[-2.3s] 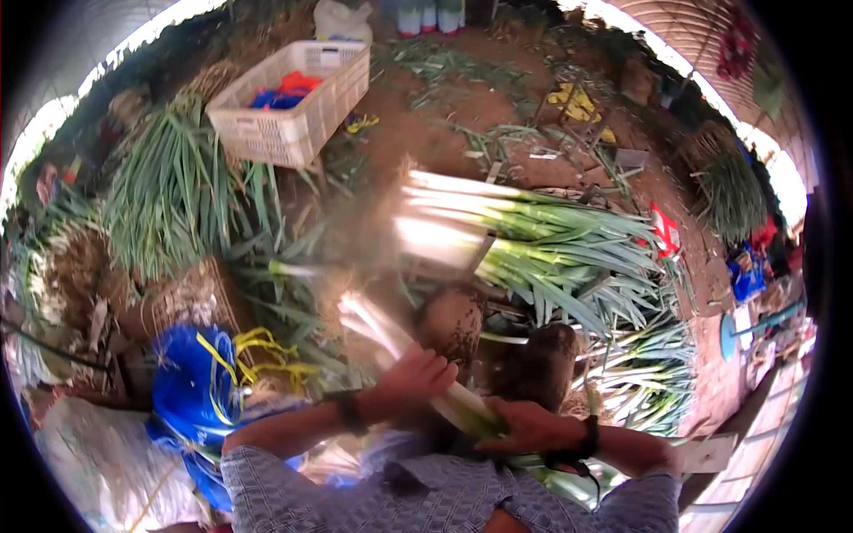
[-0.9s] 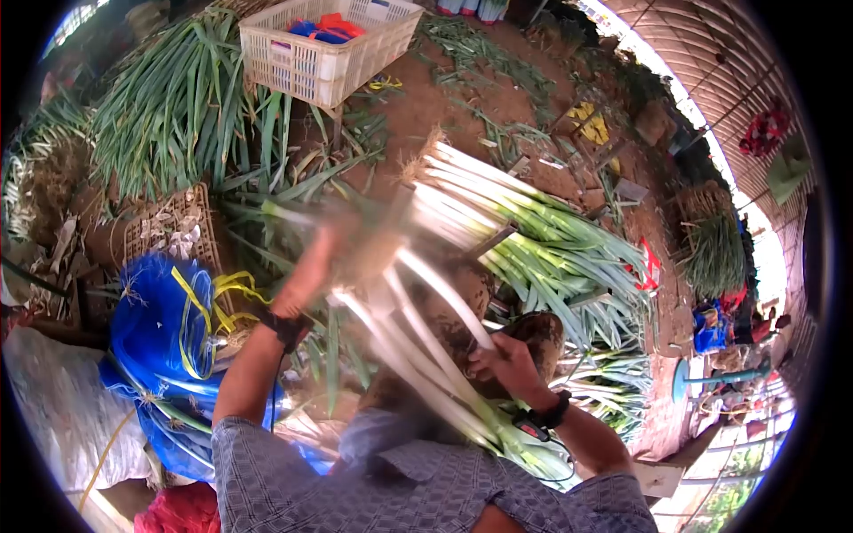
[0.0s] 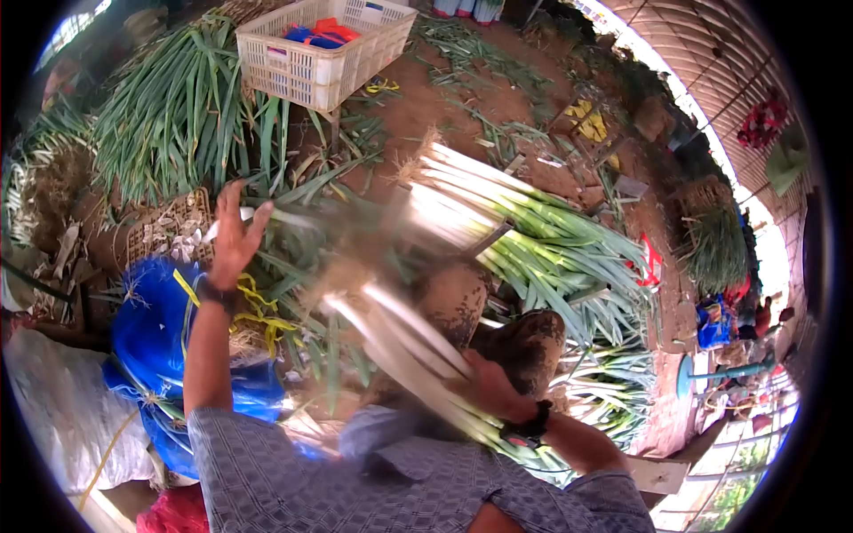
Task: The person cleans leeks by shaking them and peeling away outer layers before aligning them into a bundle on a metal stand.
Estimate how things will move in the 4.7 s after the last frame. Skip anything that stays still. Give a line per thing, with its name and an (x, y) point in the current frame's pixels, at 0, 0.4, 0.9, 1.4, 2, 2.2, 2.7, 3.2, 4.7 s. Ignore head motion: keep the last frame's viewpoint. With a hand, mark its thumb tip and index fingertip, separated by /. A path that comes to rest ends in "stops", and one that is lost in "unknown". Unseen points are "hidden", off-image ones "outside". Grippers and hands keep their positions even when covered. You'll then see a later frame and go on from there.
bunch of leeks: (433, 373) (429, 374) (435, 375) (435, 374) (440, 348) (426, 344) (430, 351) (492, 307) (495, 219)
left hand: (261, 206)/(253, 187) (360, 286)/(368, 261) (378, 353)/(379, 360) (291, 250)/(297, 249) (420, 276)/(426, 275) (406, 278)/(416, 277) (239, 196)/(243, 195) (410, 316)/(399, 279) (459, 219)/(464, 203)
right hand: (444, 385)/(458, 362) (433, 403)/(454, 356) (446, 409)/(457, 371) (448, 415)/(444, 388) (447, 400)/(446, 357) (430, 408)/(434, 361) (451, 410)/(456, 366) (493, 344)/(502, 290) (499, 228)/(504, 214)

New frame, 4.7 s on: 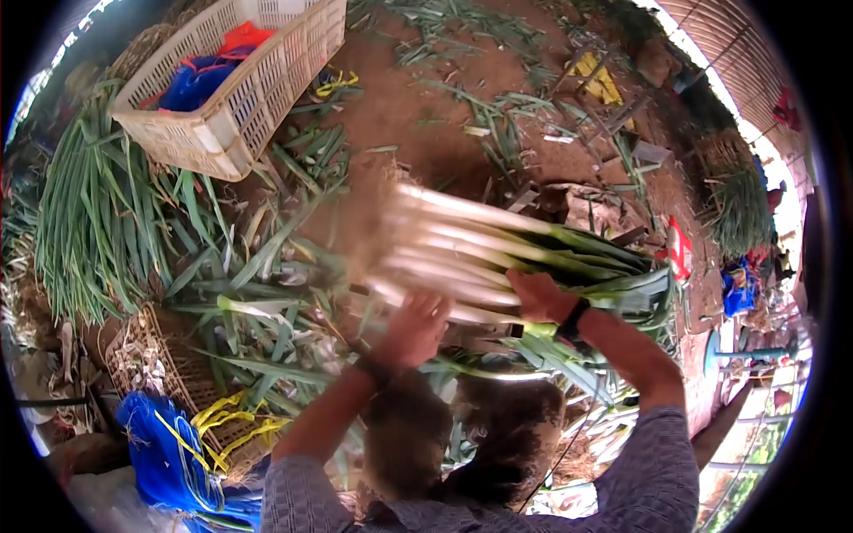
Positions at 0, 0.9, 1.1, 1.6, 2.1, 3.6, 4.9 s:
thin leek: (473, 372) (473, 372) (473, 372) (473, 372) (473, 372) (720, 415) hidden
left hand: (444, 325)/(450, 301) (440, 275)/(443, 258) (408, 305)/(402, 291) (336, 395)/(331, 392) (363, 265)/(363, 251) (557, 452)/(554, 443) (544, 196)/(536, 195)
right hand: (505, 309)/(511, 281) (652, 354)/(669, 314) (670, 401)/(685, 385) (547, 407)/(546, 396) (609, 383)/(609, 377) (661, 490)/(661, 490) (640, 377)/(632, 371)

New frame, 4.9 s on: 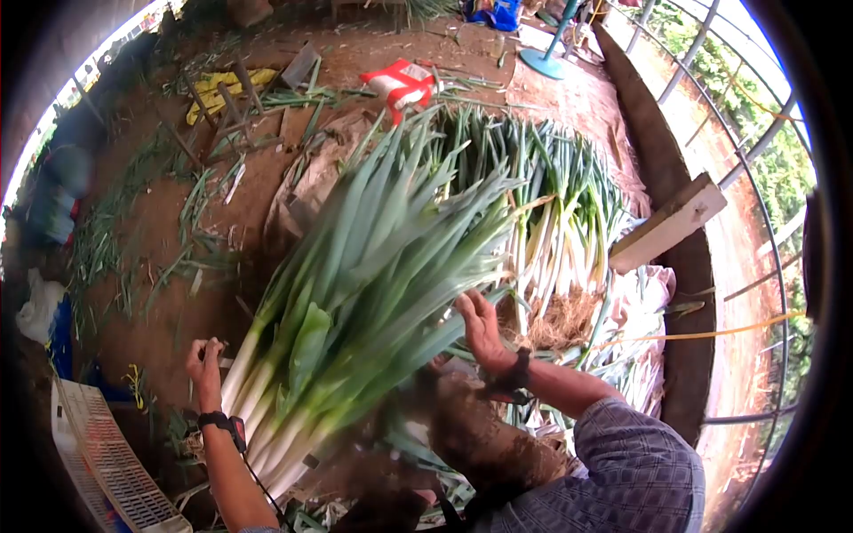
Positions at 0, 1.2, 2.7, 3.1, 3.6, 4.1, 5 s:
large bundle of cleaned leeks: (333, 326) (333, 326) (333, 326) (321, 335) (338, 338) (254, 350) (261, 347)
metal stand: (313, 457) (313, 457) (313, 457) (317, 457) (276, 425) (244, 395) (315, 310)
left hand: (213, 341)/(214, 345) (367, 349)/(363, 336) (388, 375)/(366, 345) (234, 412)/(209, 397) (215, 349)/(219, 352) (174, 411)/(179, 412) (278, 493)/(285, 487)
right hand: (464, 298)/(455, 294) (506, 464)/(506, 460) (588, 357)/(582, 337) (443, 301)/(443, 298) (446, 269)/(447, 296) (236, 206)/(246, 226) (261, 343)/(262, 346)

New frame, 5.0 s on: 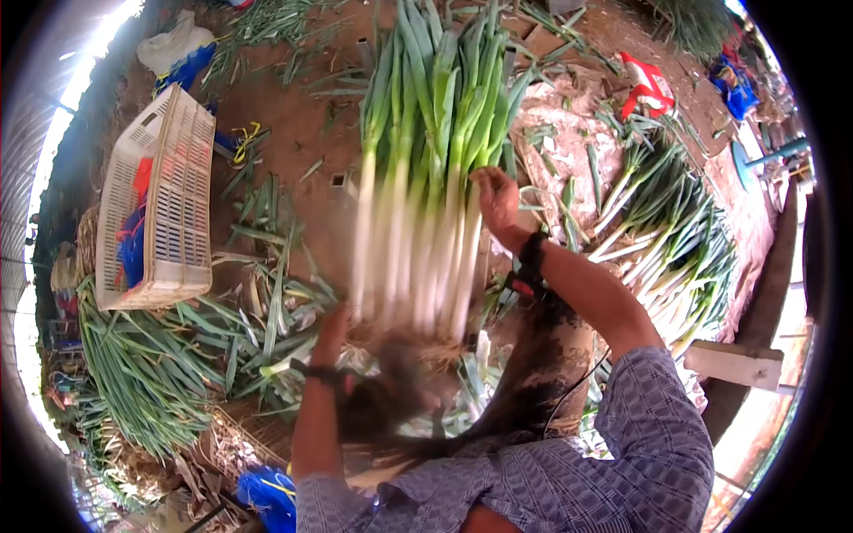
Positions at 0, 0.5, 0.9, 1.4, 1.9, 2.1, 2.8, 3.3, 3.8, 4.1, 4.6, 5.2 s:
large bundle of cleaned leeks: (426, 180) (460, 170) (456, 166) (453, 157) stops
left hand: (349, 308)/(356, 307) (457, 309)/(438, 295) (463, 317)/(452, 302) (488, 334)/(475, 325) (484, 490)/(504, 463) (487, 377)/(497, 369) (563, 328)/(560, 328) (565, 333)/(559, 336) (556, 335)/(550, 337) (564, 333)/(556, 335) (564, 334)/(558, 339) (544, 340)/(540, 342)
right hand: (481, 171)/(475, 175) (517, 201)/(521, 199) (483, 269)/(491, 273) (502, 381)/(508, 336) (660, 351)/(661, 350) (653, 329)/(655, 326) (647, 286)/(652, 283) (659, 284)/(662, 287) (672, 297)/(679, 297) (663, 284)/(664, 277) (668, 289)/(667, 284) (658, 283)/(662, 291)

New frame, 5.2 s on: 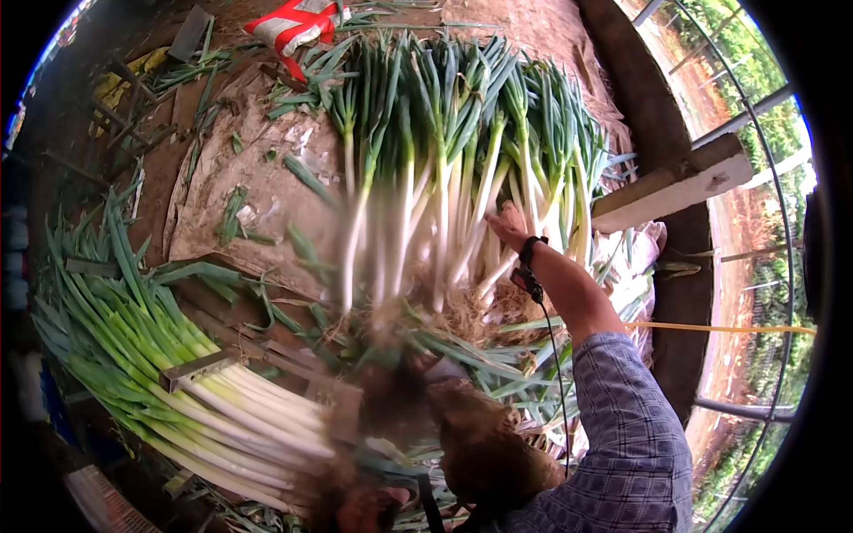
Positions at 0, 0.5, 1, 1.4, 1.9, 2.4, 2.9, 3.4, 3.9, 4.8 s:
bunch of leeks: hidden hidden (478, 210) (505, 228) (533, 238) (562, 412) outside outside outside outside
left hand: (372, 498)/(377, 490) (377, 489)/(384, 486) (373, 482)/(374, 478) (376, 489)/(379, 482) (399, 495)/(402, 487) outside outside outside outside outside
right hand: (487, 214)/(501, 213) (467, 214)/(477, 220) (454, 232)/(474, 219) (512, 244)/(517, 250) (551, 305)/(544, 298) (575, 460)/(557, 461) outside outside outside outside

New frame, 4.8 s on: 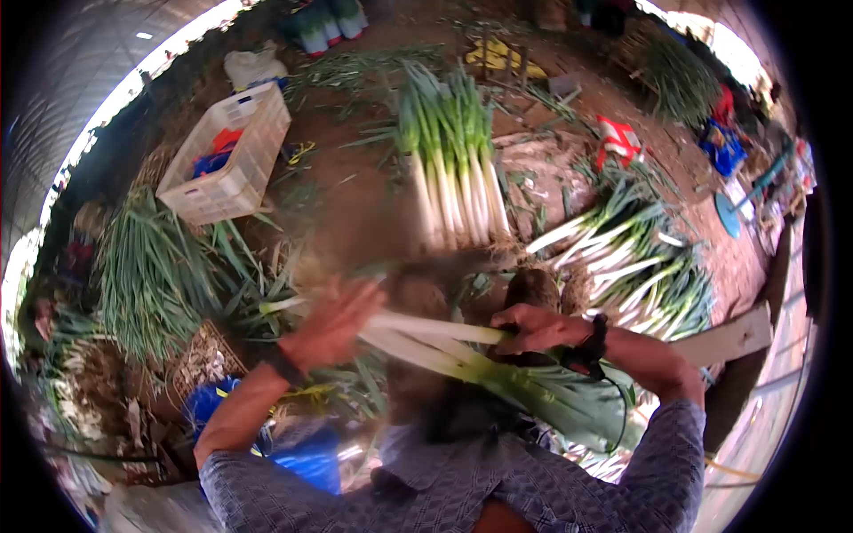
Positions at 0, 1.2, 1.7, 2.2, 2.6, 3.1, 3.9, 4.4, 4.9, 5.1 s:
bunch of leeks: (460, 353) (453, 361) (449, 314) (489, 295) (501, 269) (461, 56) hidden hidden hidden hidden
single leek: hidden hidden hidden hidden hidden hidden (458, 151) (439, 161) (454, 144) (459, 170)
left hand: (372, 345)/(388, 297) (473, 379)/(471, 370) (443, 315)/(443, 308) (301, 280)/(286, 248) (439, 303)/(432, 278) (480, 116)/(469, 118) (369, 165)/(373, 177) stops
right hand: (500, 355)/(492, 344) (493, 345)/(492, 331) (480, 373)/(473, 339) (511, 344)/(506, 321) (537, 284)/(524, 248) (459, 212)/(462, 189) (451, 186)/(459, 185) (457, 209)/(463, 204) (468, 187)/(471, 189) (453, 214)/(459, 214)

